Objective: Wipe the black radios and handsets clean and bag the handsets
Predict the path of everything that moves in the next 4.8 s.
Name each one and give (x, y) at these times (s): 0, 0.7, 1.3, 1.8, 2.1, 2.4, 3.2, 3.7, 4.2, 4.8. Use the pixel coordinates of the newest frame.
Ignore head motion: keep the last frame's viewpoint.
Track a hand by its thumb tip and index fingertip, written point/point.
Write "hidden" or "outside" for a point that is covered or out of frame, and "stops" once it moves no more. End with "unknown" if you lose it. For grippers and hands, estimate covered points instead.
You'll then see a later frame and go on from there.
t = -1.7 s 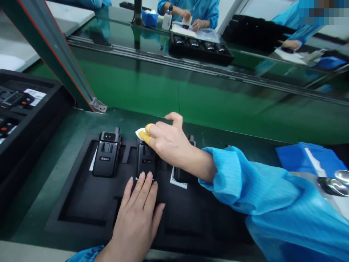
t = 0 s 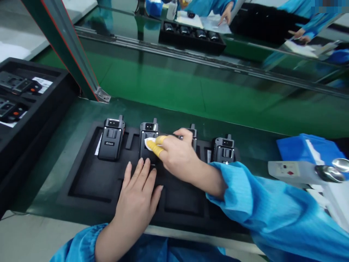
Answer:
small white wipe: (149, 143) (153, 144) (152, 146) (136, 121) (109, 119) (119, 123) (114, 125) (112, 131) (128, 119) (125, 121)
left hand: (157, 183)/(156, 170) (157, 182)/(156, 168) (156, 183)/(156, 167) (130, 178)/(129, 165) (125, 175)/(121, 160) stops
right hand: (158, 146)/(152, 147) (157, 151)/(154, 154) (159, 155)/(154, 154) (145, 122)/(138, 126) (114, 120)/(118, 127) (123, 125)/(124, 130) (120, 129)/(121, 133) (120, 132)/(115, 137) (136, 121)/(131, 127) (131, 125)/(134, 133)

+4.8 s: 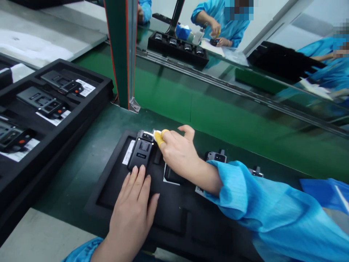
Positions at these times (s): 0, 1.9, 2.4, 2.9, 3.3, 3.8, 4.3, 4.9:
small white wipe: (156, 135) (324, 212) outside outside stops
small white wipe: hidden hidden outside (315, 237) outside (345, 207) (265, 175) (273, 175)
right hand: (164, 140)/(162, 148) outside/(304, 212) outside (318, 250)/(301, 239) outside outside/(342, 209) (279, 186)/(260, 183) (285, 186)/(267, 186)

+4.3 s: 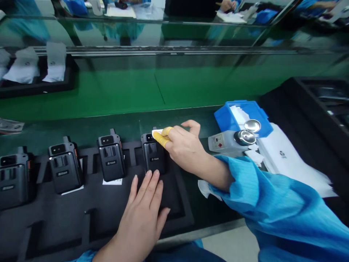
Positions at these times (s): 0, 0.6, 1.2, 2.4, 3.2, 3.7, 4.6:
small white wipe: (157, 134) (163, 130) (141, 134) (158, 124) (156, 155) (190, 145) (125, 134)
left hand: (161, 202)/(163, 182) (162, 203)/(163, 184) (163, 203)/(163, 184) (163, 203)/(163, 185) (163, 204)/(163, 188) (162, 203)/(163, 187) (126, 199)/(128, 183)
right hand: (162, 140)/(158, 142) (167, 136)/(164, 142) (148, 133)/(149, 138) (163, 126)/(158, 130) (165, 162)/(158, 161) (205, 153)/(194, 153) (134, 137)/(125, 138)

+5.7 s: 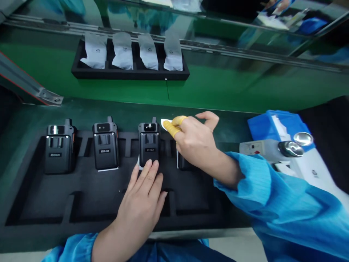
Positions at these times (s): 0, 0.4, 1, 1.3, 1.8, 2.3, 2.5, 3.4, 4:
small white wipe: (166, 124) (149, 147) (125, 126) (94, 125) (98, 125) (113, 138) (103, 150) (50, 128) (54, 127)
left hand: (162, 187)/(163, 175) (160, 188)/(160, 174) (124, 189)/(125, 174) (118, 186)/(117, 171) (118, 187)/(118, 170) (118, 188)/(117, 173) (118, 188)/(117, 172) (73, 185)/(67, 171) (72, 185)/(66, 171)
right hand: (176, 128)/(171, 134) (157, 156)/(153, 156) (137, 129)/(137, 135) (100, 126)/(107, 132) (105, 127)/(108, 128) (121, 142)/(119, 141) (108, 156)/(110, 157) (60, 127)/(74, 134) (65, 125)/(74, 131)

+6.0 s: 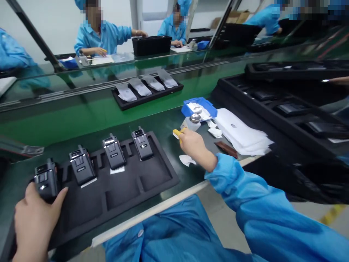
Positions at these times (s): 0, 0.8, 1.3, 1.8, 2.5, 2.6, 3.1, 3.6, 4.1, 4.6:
black handheld radio: (47, 182) (44, 177) (45, 175) (47, 174) (44, 178) stops
black handheld radio: (82, 166) (82, 166) (82, 166) (82, 166) (82, 166) (82, 165) (82, 157) (80, 162) stops
small white wipe: (176, 135) (193, 142) stops
left hand: (71, 186)/(39, 176) (27, 187)/(45, 179) unknown
right hand: (183, 138)/(179, 137) (141, 159)/(149, 137) (148, 140)/(142, 143) (149, 154)/(151, 144) (111, 175)/(118, 149) (111, 172)/(117, 146) (111, 150)/(107, 156) (121, 159)/(124, 147) (119, 166)/(123, 150) (194, 143)/(186, 136)

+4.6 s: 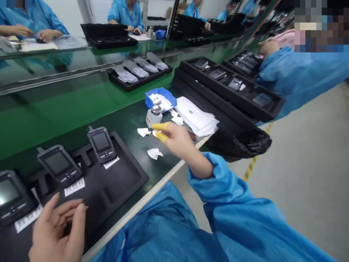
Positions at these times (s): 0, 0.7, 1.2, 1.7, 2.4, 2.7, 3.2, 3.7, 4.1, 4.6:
small white wipe: (154, 154) (154, 154) (154, 154) (154, 154) (159, 140) (160, 136) (155, 107) (97, 141) (104, 136) (99, 138)
small white wipe: (156, 134) (158, 133) (106, 131) (137, 135) (148, 136) (152, 137) (159, 138) hidden hidden hidden
right hand: (155, 137)/(147, 132) (159, 134)/(154, 134) (113, 131)/(105, 135) (142, 134)/(136, 137) (160, 144)/(158, 142) (164, 135)/(160, 131) (156, 112)/(152, 113) (100, 147)/(102, 150) (109, 136)/(105, 141) (108, 140)/(104, 145)

